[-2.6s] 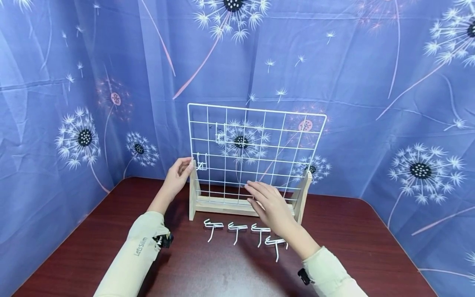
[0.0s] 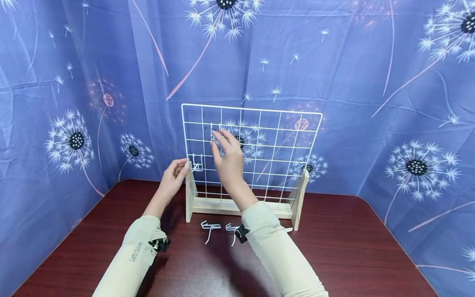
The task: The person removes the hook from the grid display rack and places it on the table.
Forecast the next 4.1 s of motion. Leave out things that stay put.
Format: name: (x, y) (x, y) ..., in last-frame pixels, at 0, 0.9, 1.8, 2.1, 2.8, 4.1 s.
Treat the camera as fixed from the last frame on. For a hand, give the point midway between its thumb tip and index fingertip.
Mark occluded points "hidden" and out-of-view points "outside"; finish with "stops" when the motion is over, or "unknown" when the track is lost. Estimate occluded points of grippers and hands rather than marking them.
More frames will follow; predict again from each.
white metal hook: (215, 136) (214, 136) (215, 131) (217, 133) (232, 143) (253, 184)
right hand: (214, 136) (213, 138) (216, 134) (218, 136) (233, 147) (258, 193)

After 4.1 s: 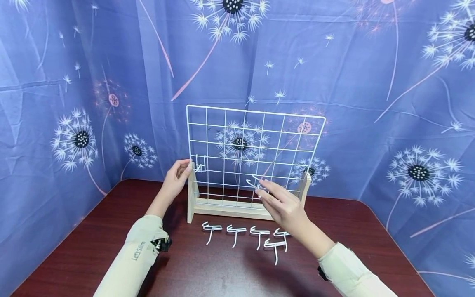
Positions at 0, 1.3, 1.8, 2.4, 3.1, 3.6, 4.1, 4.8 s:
white metal hook: (256, 186) (251, 215) (248, 229) (247, 239) (246, 241) (244, 242) (243, 242) (244, 245)
right hand: (261, 195) (258, 228) (255, 242) (254, 252) (254, 254) (252, 255) (247, 259) (245, 255)

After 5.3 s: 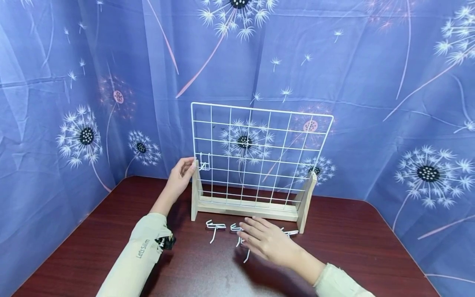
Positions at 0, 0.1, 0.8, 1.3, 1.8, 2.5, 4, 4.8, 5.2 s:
right hand: (243, 238) (242, 235) (229, 208) (224, 192) (218, 181) (208, 169) (202, 167) (204, 166) (206, 164)

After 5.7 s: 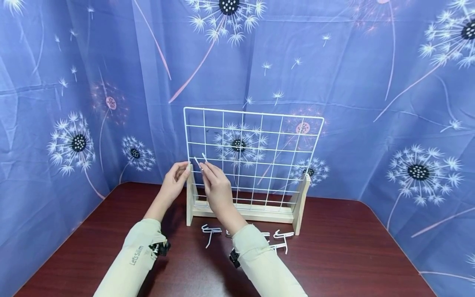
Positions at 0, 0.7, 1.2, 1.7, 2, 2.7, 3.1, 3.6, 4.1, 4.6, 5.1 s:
white metal hook: (203, 164) (211, 164) (218, 168) (222, 174) (222, 180) (223, 201) (224, 212) (223, 226) (220, 235) (220, 241) (219, 244)
right hand: (203, 168) (213, 167) (221, 172) (226, 179) (227, 184) (228, 205) (228, 216) (226, 234) (224, 241) (226, 247) (223, 251)

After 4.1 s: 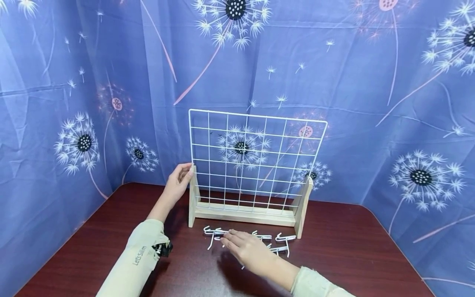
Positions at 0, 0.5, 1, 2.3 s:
white metal hook: (223, 237) (223, 243) (221, 245) (218, 247)
right hand: (227, 243) (229, 249) (225, 253) (221, 259)

